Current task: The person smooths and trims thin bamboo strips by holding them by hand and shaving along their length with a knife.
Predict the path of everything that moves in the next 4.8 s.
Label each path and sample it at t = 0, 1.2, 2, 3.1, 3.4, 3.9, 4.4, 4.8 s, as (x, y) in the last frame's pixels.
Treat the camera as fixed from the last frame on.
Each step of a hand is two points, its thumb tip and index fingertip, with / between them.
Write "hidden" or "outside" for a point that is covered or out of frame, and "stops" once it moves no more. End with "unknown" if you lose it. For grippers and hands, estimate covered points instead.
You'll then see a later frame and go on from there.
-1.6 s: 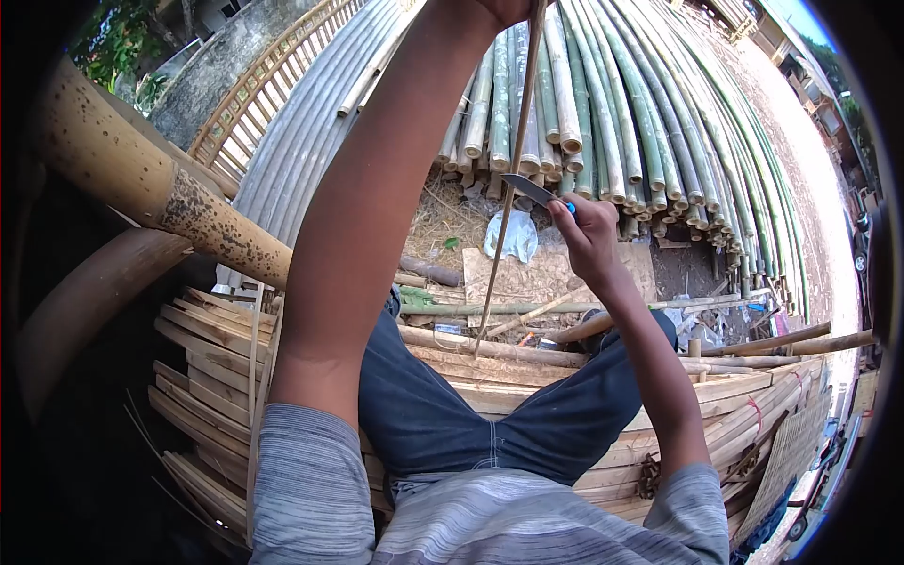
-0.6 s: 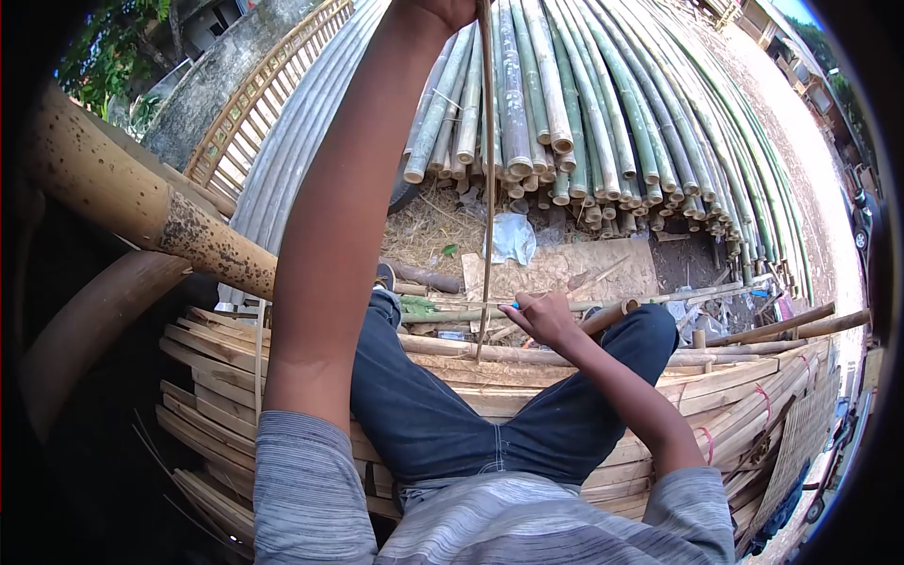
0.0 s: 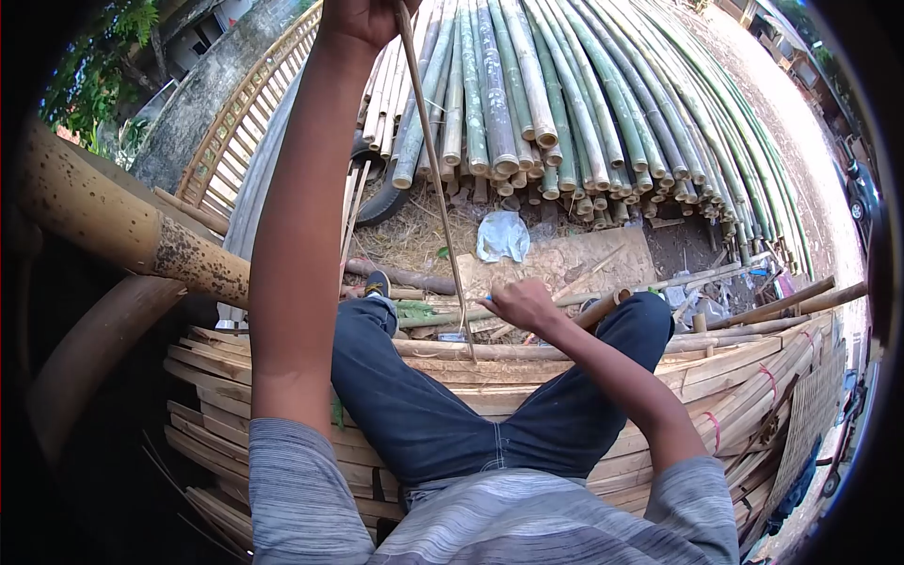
thin bamboo strip: (428, 138) (449, 118) (489, 101) (461, 105) (476, 103) (490, 109) (488, 113) (493, 118)
knife with blue handle: (482, 299) (470, 320) (512, 168) (486, 304) (508, 204) (508, 216) (510, 235) (497, 326)
left hand: outside outside/(421, 13) outside/(483, 10) outside/(453, 9) outside/(456, 13) outside/(465, 13) outside/(465, 13) outside/(478, 14)
right hand: (488, 295)/(510, 297) (467, 321)/(494, 313) (504, 186)/(543, 197) (484, 299)/(515, 292) (497, 224)/(536, 224) (499, 223)/(535, 229) (499, 245)/(536, 248) (493, 326)/(517, 320)

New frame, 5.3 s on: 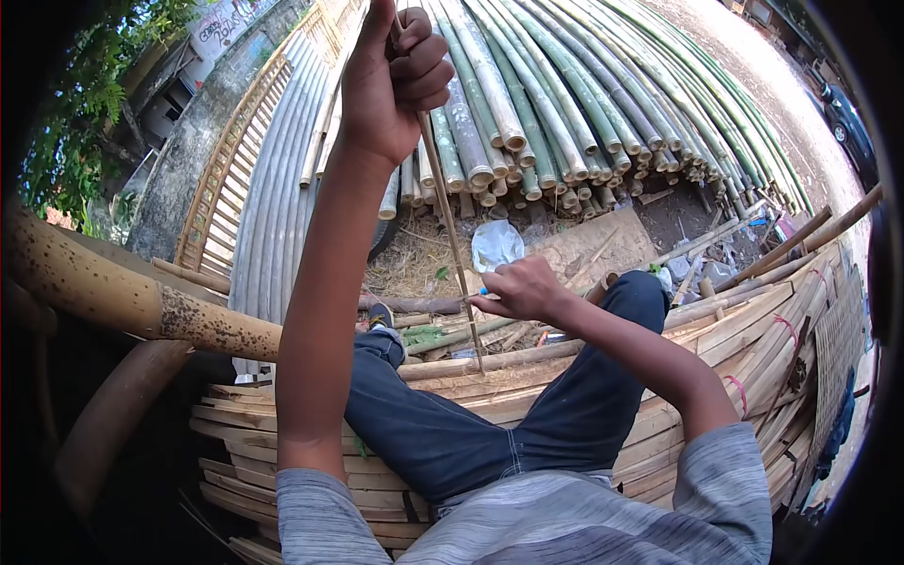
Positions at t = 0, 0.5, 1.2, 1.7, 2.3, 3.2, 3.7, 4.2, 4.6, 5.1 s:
thin bamboo strip: (429, 144) (429, 156) (413, 164) (408, 210) (414, 195) (352, 216) (376, 212) (404, 220) (412, 211) (399, 199)
knife with blue handle: (476, 294) (479, 260) (481, 294) (486, 307) (475, 301) (457, 258) (449, 262) (470, 311) (479, 323) (469, 322)
left hand: outside/(402, 47) outside/(383, 47) (355, 5)/(375, 49) outside/(378, 46) (359, 10)/(386, 49) (250, 52)/(285, 94) (268, 38)/(302, 82) (302, 19)/(334, 65) (324, 8)/(353, 57) (330, 11)/(349, 57)
right hand: (477, 295)/(509, 287) (473, 261)/(506, 257) (477, 299)/(504, 292) (484, 308)/(511, 294) (469, 307)/(495, 293) (452, 262)/(484, 257) (443, 278)/(478, 271) (469, 327)/(494, 319) (478, 329)/(503, 319) (464, 318)/(492, 306)

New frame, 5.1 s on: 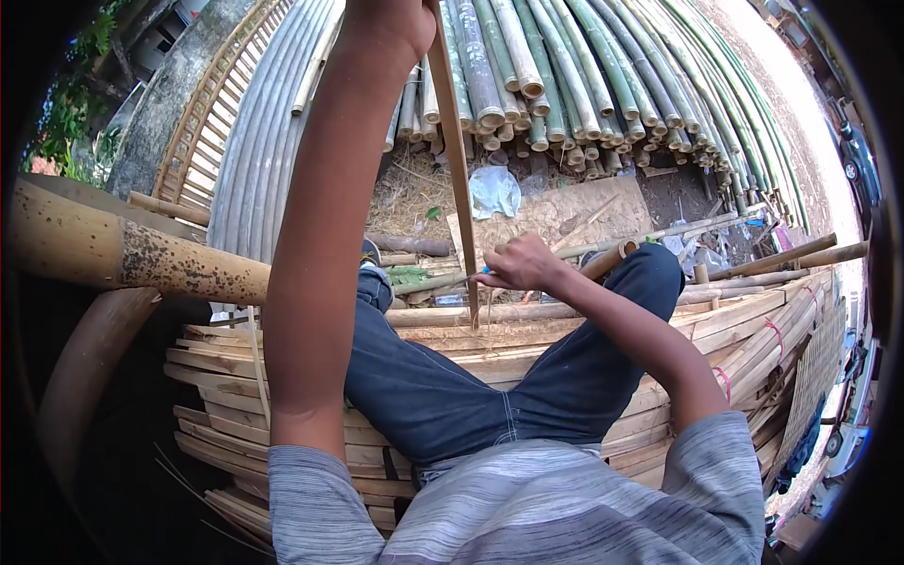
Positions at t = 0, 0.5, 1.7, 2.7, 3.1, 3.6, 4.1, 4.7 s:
thin bamboo strip: (449, 113) (471, 108) (454, 110) (463, 84) (463, 88) (458, 97) (457, 108) (482, 89)
knife with blue handle: (480, 273) (502, 178) (510, 181) (492, 144) (495, 136) (505, 218) (496, 233) (497, 228)
right hand: (476, 269)/(508, 258) (489, 194)/(523, 195) (504, 187)/(528, 202) (497, 159)/(536, 171) (491, 164)/(538, 170) (498, 229)/(532, 220) (493, 239)/(526, 236) (498, 233)/(520, 229)

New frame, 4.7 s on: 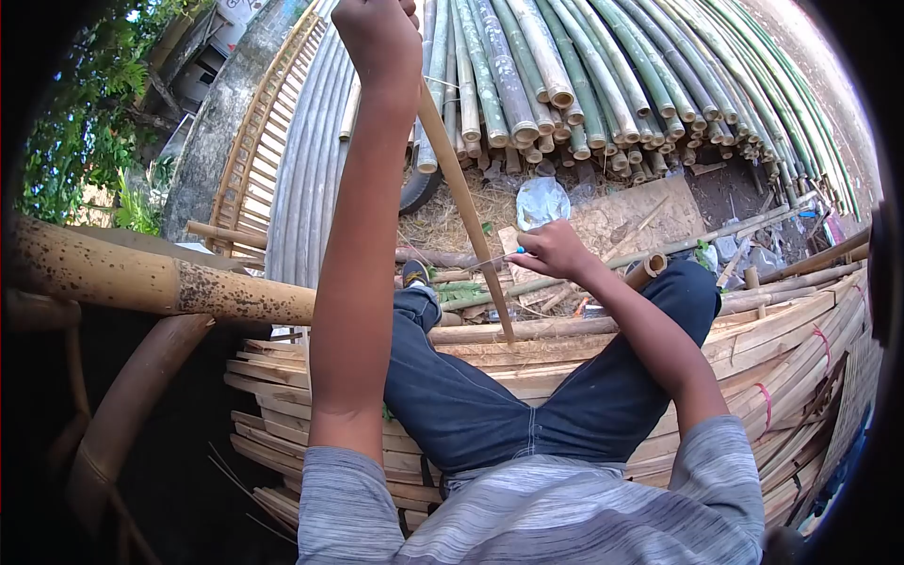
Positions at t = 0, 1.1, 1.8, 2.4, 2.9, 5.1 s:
thin bamboo strip: (439, 141) (380, 140) (398, 142) (402, 138) (419, 132) (404, 182)
knife with blue handle: (511, 253) (544, 177) (540, 180) (541, 186) (532, 207) (494, 261)
left hand: outside (307, 18)/(324, 39) (324, 7)/(340, 30) (330, 2)/(348, 24) outside/(359, 10) (280, 1)/(319, 27)
right hand: (510, 259)/(535, 252) (540, 177)/(559, 189) (537, 182)/(557, 191) (537, 187)/(559, 197) (524, 214)/(550, 215) (491, 266)/(520, 263)

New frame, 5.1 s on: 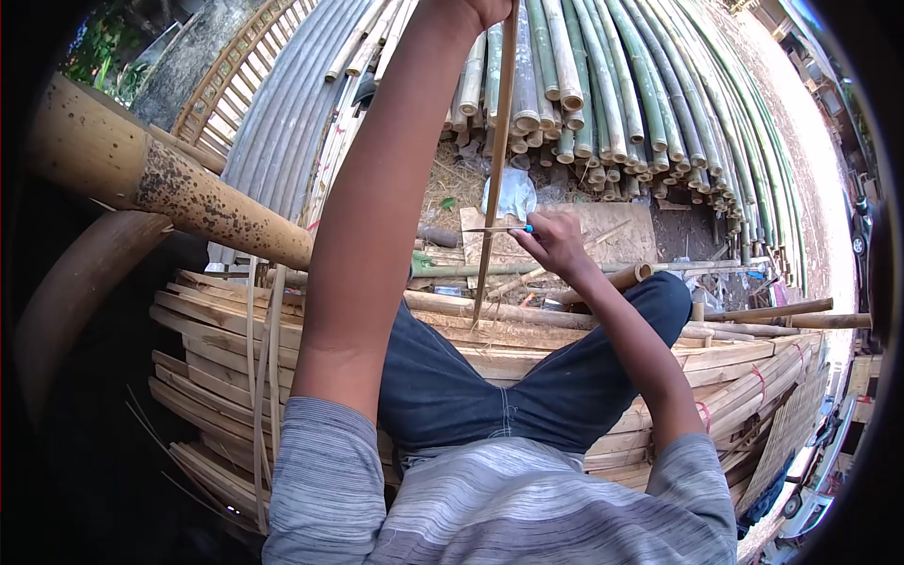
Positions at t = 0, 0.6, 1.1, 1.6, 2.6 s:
knife with blue handle: (514, 229) (506, 247) (500, 260) (517, 223) (495, 279)

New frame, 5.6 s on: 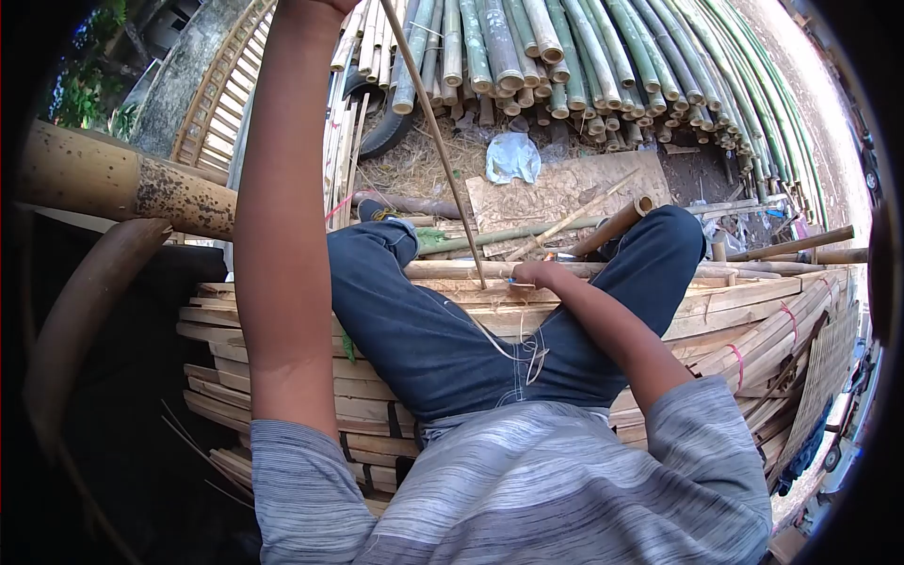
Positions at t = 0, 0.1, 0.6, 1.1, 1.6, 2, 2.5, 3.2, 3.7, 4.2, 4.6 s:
thin bamboo strip: (420, 92) (417, 89) (391, 88) (386, 90) (416, 64) (443, 68) (431, 79) (458, 72) (478, 68) (434, 92) (416, 106)
knife with blue handle: (508, 281) (506, 280) (504, 275) (529, 190) (509, 151) (486, 150) (479, 212) (492, 234) (500, 247) (512, 102) (440, 238)
right hand: (514, 288)/(518, 285) (511, 284)/(515, 280) (524, 297)/(527, 292) (523, 206)/(539, 209) (511, 159)/(523, 162) (485, 167)/(511, 169) (482, 222)/(506, 219) unknown

